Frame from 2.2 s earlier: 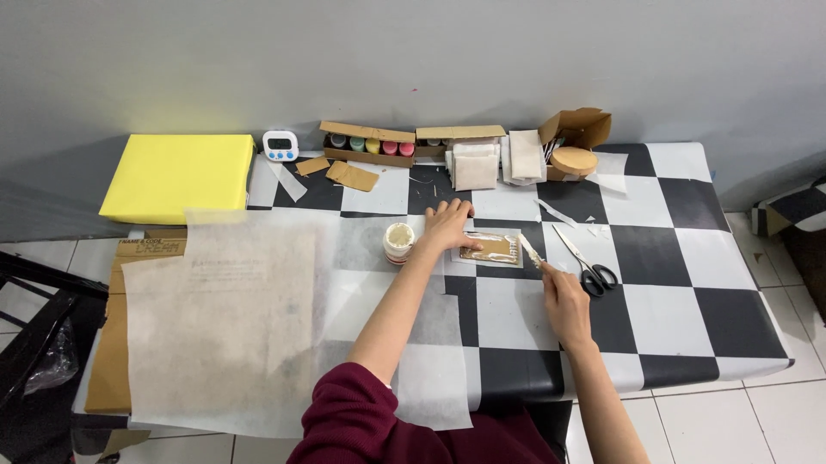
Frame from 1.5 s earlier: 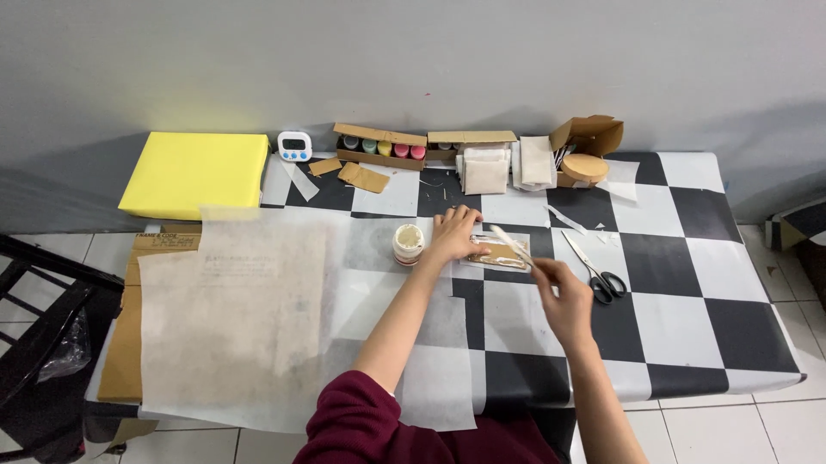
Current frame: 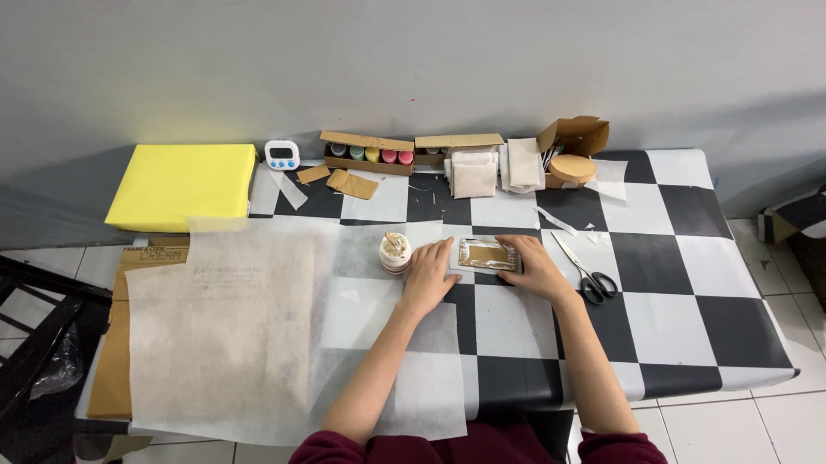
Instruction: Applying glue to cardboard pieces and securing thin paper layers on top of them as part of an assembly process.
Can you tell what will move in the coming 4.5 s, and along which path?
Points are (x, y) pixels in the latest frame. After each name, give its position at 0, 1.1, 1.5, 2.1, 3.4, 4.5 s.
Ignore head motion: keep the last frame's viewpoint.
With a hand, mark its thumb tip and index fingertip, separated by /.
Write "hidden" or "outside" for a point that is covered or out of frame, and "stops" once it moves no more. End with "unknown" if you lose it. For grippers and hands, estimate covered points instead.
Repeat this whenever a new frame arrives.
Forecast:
left hand: (458, 277)/(453, 238) (449, 268)/(449, 244) (449, 260)/(446, 238) (441, 266)/(459, 243) (441, 270)/(464, 251) (445, 268)/(465, 252)
right hand: (498, 277)/(497, 239) (494, 270)/(489, 233) (493, 270)/(489, 234) (494, 271)/(492, 236) (493, 271)/(493, 238) (508, 260)/(513, 232)

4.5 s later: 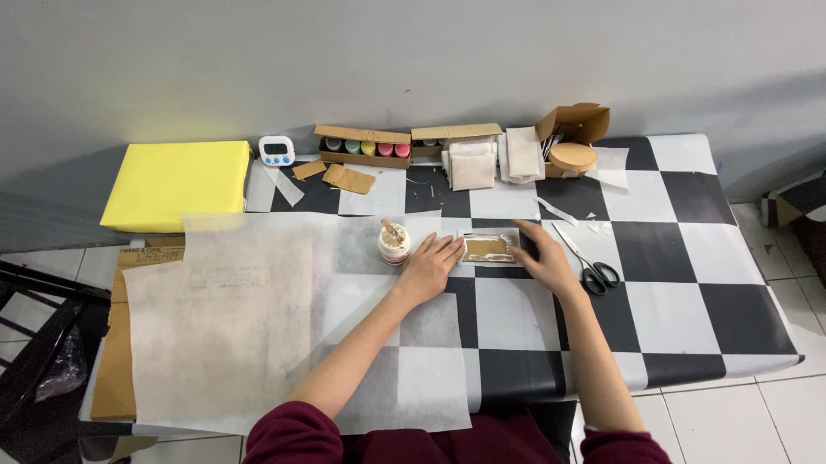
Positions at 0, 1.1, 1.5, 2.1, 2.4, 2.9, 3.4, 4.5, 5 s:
left hand: (446, 262)/(466, 245) (449, 262)/(467, 245) (448, 263)/(467, 245) (464, 250)/(466, 248) (465, 252)/(465, 249) (465, 255)/(467, 248) (462, 259)/(467, 248) (464, 266)/(465, 254) (461, 257)/(463, 254)
right hand: (510, 253)/(515, 223) (517, 260)/(524, 239) (518, 259)/(519, 241) (517, 256)/(516, 235) (516, 254)/(516, 230) (516, 258)/(515, 240) (517, 256)/(515, 239) (516, 262)/(517, 259) (516, 263)/(515, 260)

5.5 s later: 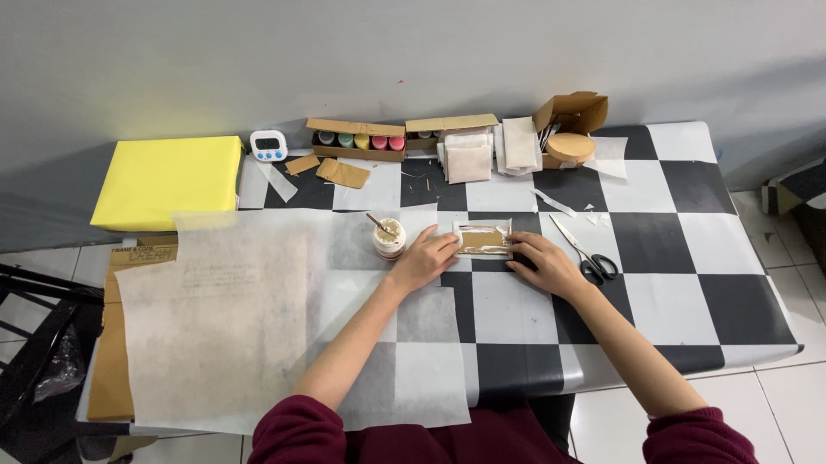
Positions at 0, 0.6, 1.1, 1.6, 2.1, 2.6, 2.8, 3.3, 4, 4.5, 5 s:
left hand: (458, 258)/(459, 247) (457, 248)/(456, 226) (454, 236)/(452, 220) (455, 238)/(457, 220) (454, 237)/(457, 226) (454, 238)/(463, 227) (456, 237)/(464, 227) (459, 235)/(467, 232) stops
right hand: (508, 260)/(509, 250) (494, 255)/(493, 223) (493, 254)/(493, 226) (493, 254)/(493, 226) (492, 256)/(490, 228) (492, 258)/(491, 222) (492, 259)/(492, 228) (492, 258)/(490, 229) (493, 256)/(486, 232) (494, 256)/(486, 234) (508, 247)/(512, 218)

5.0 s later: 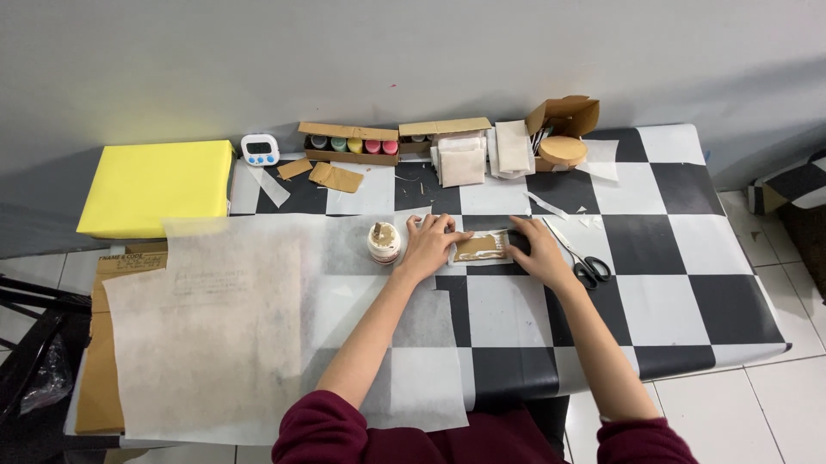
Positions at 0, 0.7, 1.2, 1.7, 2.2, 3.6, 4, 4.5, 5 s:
cardboard rectangle with thin white paper wrap: (479, 246) (479, 248) (477, 250) (476, 251) (475, 252) (475, 224) (475, 225) (480, 223) (483, 220)
left hand: (451, 240)/(468, 238) (450, 242)/(468, 240) (451, 242)/(468, 240) (451, 242)/(468, 241) (451, 242)/(468, 241) (448, 226)/(446, 224) stops
right hand: (503, 250)/(507, 221) (508, 257)/(503, 244) (509, 256)/(502, 247) (500, 272)/(485, 238) (491, 268)/(480, 242) (504, 229)/(509, 217) (501, 228)/(509, 215) (500, 227)/(505, 232) (501, 227)/(504, 227)

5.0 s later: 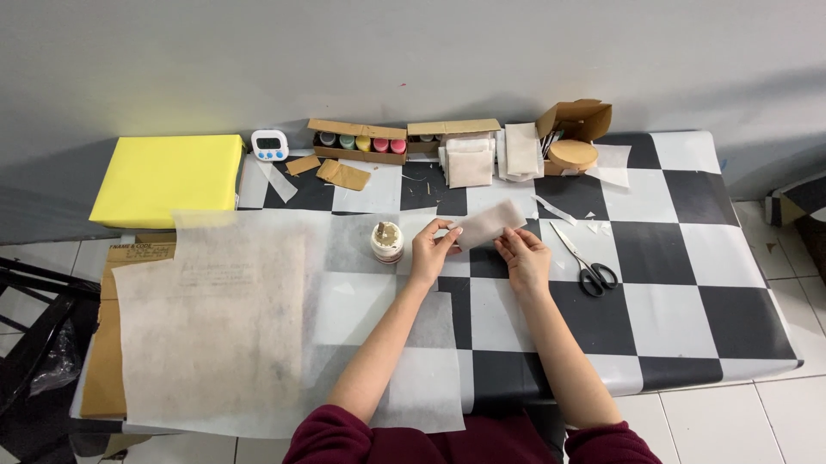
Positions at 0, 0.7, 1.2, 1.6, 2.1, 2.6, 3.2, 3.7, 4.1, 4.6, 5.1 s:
cardboard rectangle with thin white paper wrap: (489, 223) (494, 219) (490, 220) (484, 222) (483, 223) (484, 223) (484, 222) (501, 200) (500, 200) (524, 158) (524, 134)
left hand: (458, 230)/(456, 229) (476, 236)/(463, 228) (469, 231)/(459, 217) (461, 232)/(451, 213) (456, 235)/(442, 210) (455, 237)/(442, 212) (459, 234)/(432, 207) (474, 212)/(448, 189) (472, 209)/(443, 188) (495, 148)/(463, 123) (500, 123)/(491, 85)
right hand: (508, 230)/(511, 231) (512, 232)/(517, 236) (507, 233)/(512, 238) (509, 232)/(509, 240) (519, 229)/(510, 235) (521, 231)/(518, 227) (515, 231)/(514, 229) (530, 210)/(530, 208) (527, 213)/(529, 209) (526, 191)/(534, 190) (515, 166)/(522, 167)

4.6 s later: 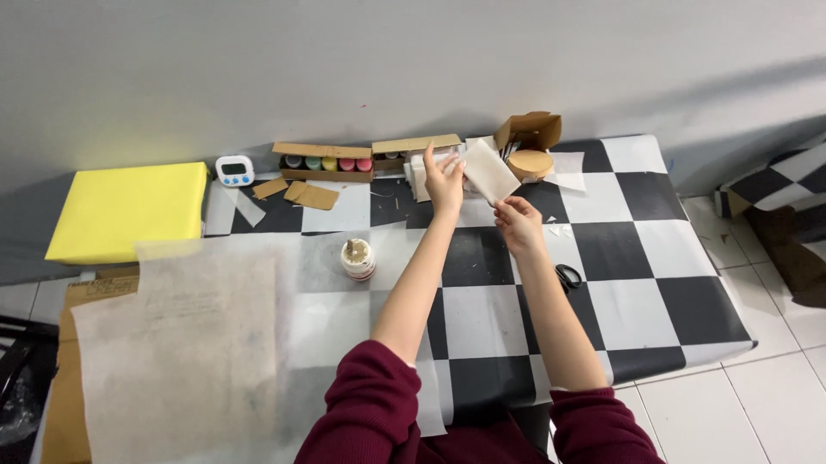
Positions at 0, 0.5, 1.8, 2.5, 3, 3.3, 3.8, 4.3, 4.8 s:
cardboard rectangle with thin white paper wrap: (489, 171) (488, 149) (482, 150) stops
large translucent white paper sheet: (252, 352) (252, 352) (252, 352) (252, 352) (252, 352) (252, 352) (272, 337) (313, 332) (362, 310)
left hand: (461, 163)/(429, 141) (465, 140)/(453, 104) (481, 169)/(483, 153) (481, 162)/(482, 148) (494, 250)/(499, 246) (380, 281)/(381, 277) (382, 255)/(349, 233) (384, 260)/(352, 237) (387, 259)/(358, 235)
right hand: (495, 203)/(502, 201) (483, 180)/(489, 180) (480, 176)/(488, 179) (507, 216)/(515, 210) (497, 235)/(500, 217) (411, 252)/(414, 226) (378, 282)/(389, 247) (410, 279)/(421, 243) (451, 268)/(463, 235)

